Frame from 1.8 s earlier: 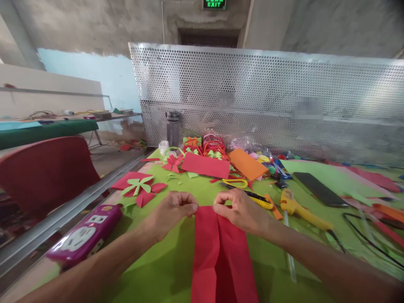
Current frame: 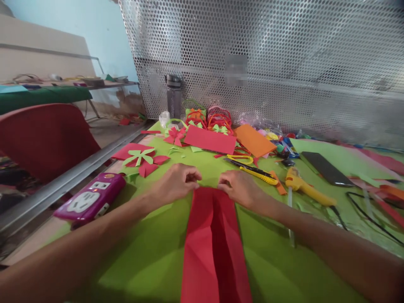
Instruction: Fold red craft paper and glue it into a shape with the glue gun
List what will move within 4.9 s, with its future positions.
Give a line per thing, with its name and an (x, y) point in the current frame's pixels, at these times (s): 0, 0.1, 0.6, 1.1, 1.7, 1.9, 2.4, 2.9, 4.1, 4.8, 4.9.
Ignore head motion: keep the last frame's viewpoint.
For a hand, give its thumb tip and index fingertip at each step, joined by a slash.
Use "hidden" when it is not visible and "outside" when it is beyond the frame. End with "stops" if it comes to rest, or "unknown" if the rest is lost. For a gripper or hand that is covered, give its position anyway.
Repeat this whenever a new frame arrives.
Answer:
folded red craft paper: (214, 242) (214, 242) (215, 244) (216, 249) (222, 243) (220, 241) (222, 243) (221, 244) (215, 231) (231, 227) (233, 226)
left hand: (198, 186)/(201, 184) (198, 190)/(202, 190) (196, 189)/(205, 193) (195, 189)/(203, 192) (192, 192)/(200, 202) (186, 198)/(200, 205) (197, 193)/(204, 194) (196, 199)/(207, 190) (205, 180)/(203, 189) (206, 181)/(205, 184) (208, 174)/(207, 175)
right hand: (220, 186)/(220, 190) (220, 186)/(219, 189) (212, 197)/(205, 195) (216, 217)/(204, 214) (215, 202)/(203, 201) (215, 202)/(203, 200) (217, 199)/(210, 198) (216, 206)/(200, 208) (223, 197)/(211, 164) (224, 194)/(224, 160) (224, 194)/(224, 158)

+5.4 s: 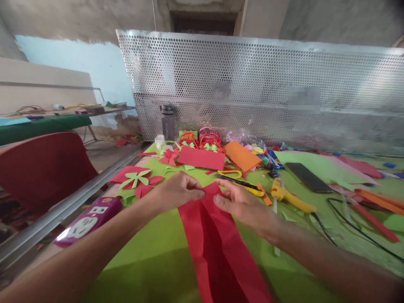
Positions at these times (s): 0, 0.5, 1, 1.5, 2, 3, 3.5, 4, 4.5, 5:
folded red craft paper: (218, 244) (216, 250) (212, 247) (214, 248) (204, 238) (203, 235) (205, 245) (207, 250) (206, 250) (204, 246)
left hand: (206, 196)/(198, 204) (203, 204)/(190, 207) (199, 201)/(182, 199) (200, 202)/(184, 205) (194, 193)/(178, 193) (197, 197)/(193, 199) (200, 203)/(196, 205) (201, 207)/(199, 212) (200, 207)/(198, 213) (197, 194)/(185, 201)
right hand: (211, 201)/(213, 181) (213, 204)/(224, 210) (209, 201)/(226, 212) (204, 203)/(219, 209) (206, 212)/(225, 213) (210, 223)/(228, 218) (203, 214)/(225, 217) (206, 213)/(219, 220) (205, 212)/(215, 219) (203, 205)/(215, 213)

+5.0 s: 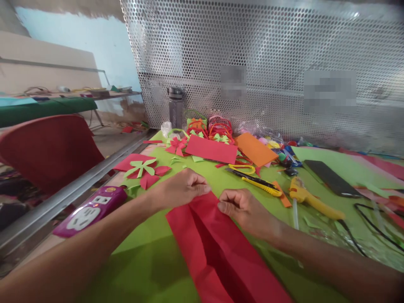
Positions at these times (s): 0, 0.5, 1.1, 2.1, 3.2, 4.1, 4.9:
folded red craft paper: (218, 251) (222, 247) (227, 247) (231, 237) (228, 233) (223, 236) (215, 231)
left hand: (208, 191)/(196, 197) (208, 190)/(193, 196) (211, 194)/(196, 201) (211, 189)/(209, 198) (208, 191)/(200, 201) (209, 191)/(192, 195) (208, 190)/(198, 199)
right hand: (216, 204)/(229, 214) (215, 227)/(213, 202) (223, 215)/(214, 214) (228, 207)/(221, 204) (230, 209)/(227, 219) (232, 216)/(218, 199) (223, 209)/(222, 207)

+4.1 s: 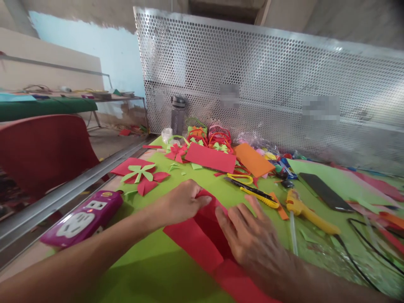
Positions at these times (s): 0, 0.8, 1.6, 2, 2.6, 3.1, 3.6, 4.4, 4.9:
folded red craft paper: (223, 248) (215, 242) (218, 262) (221, 264) (213, 263) (217, 265) (212, 259) stops
left hand: (209, 200)/(193, 204) (209, 199)/(198, 208) (208, 203)/(192, 205) (207, 202)/(196, 211) (207, 217)/(211, 226) (204, 220)/(215, 234) (210, 223)/(207, 238) (211, 222)/(207, 234) (208, 223)/(206, 231)
right hand: (231, 227)/(218, 208) (223, 219)/(222, 217) (219, 219)/(237, 224) (223, 217)/(237, 223) (228, 220)/(238, 228) (231, 224)/(237, 228) (228, 227)/(226, 225) (233, 235)/(229, 226) (234, 233)/(229, 225)

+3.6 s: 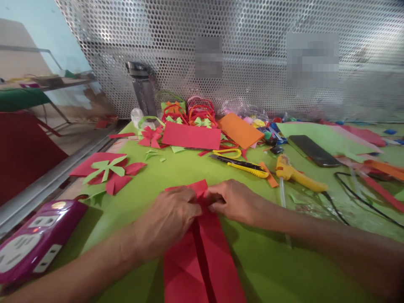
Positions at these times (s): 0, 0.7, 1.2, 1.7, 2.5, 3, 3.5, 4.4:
folded red craft paper: (199, 246) (199, 248) (199, 248) (199, 246) (196, 246) (200, 253) (196, 254) (208, 257)
right hand: (215, 208)/(212, 207) (220, 216)/(215, 208) (221, 214)/(215, 207) (219, 214)/(211, 203) (205, 189)/(198, 173) (204, 217)/(198, 217) (205, 268)/(205, 269) (228, 242)/(227, 235)

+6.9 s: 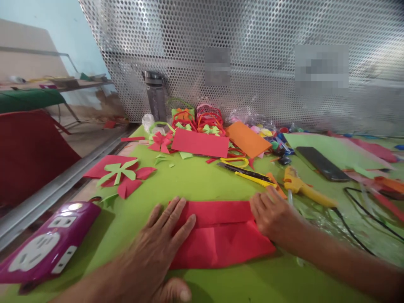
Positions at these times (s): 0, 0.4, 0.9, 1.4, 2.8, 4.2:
folded red craft paper: (213, 233) (212, 221) (205, 214) (207, 214) (219, 220) (214, 214)
left hand: (187, 302)/(197, 220) (206, 260)/(202, 212) (245, 248)/(234, 204) (246, 250)/(239, 203) (199, 241)/(195, 193) (217, 239)/(209, 195)
right hand: (256, 209)/(254, 204) (258, 205)/(257, 206) (264, 198)/(260, 202) (255, 213)/(251, 209) (253, 220)/(242, 208) (233, 217)/(222, 204)

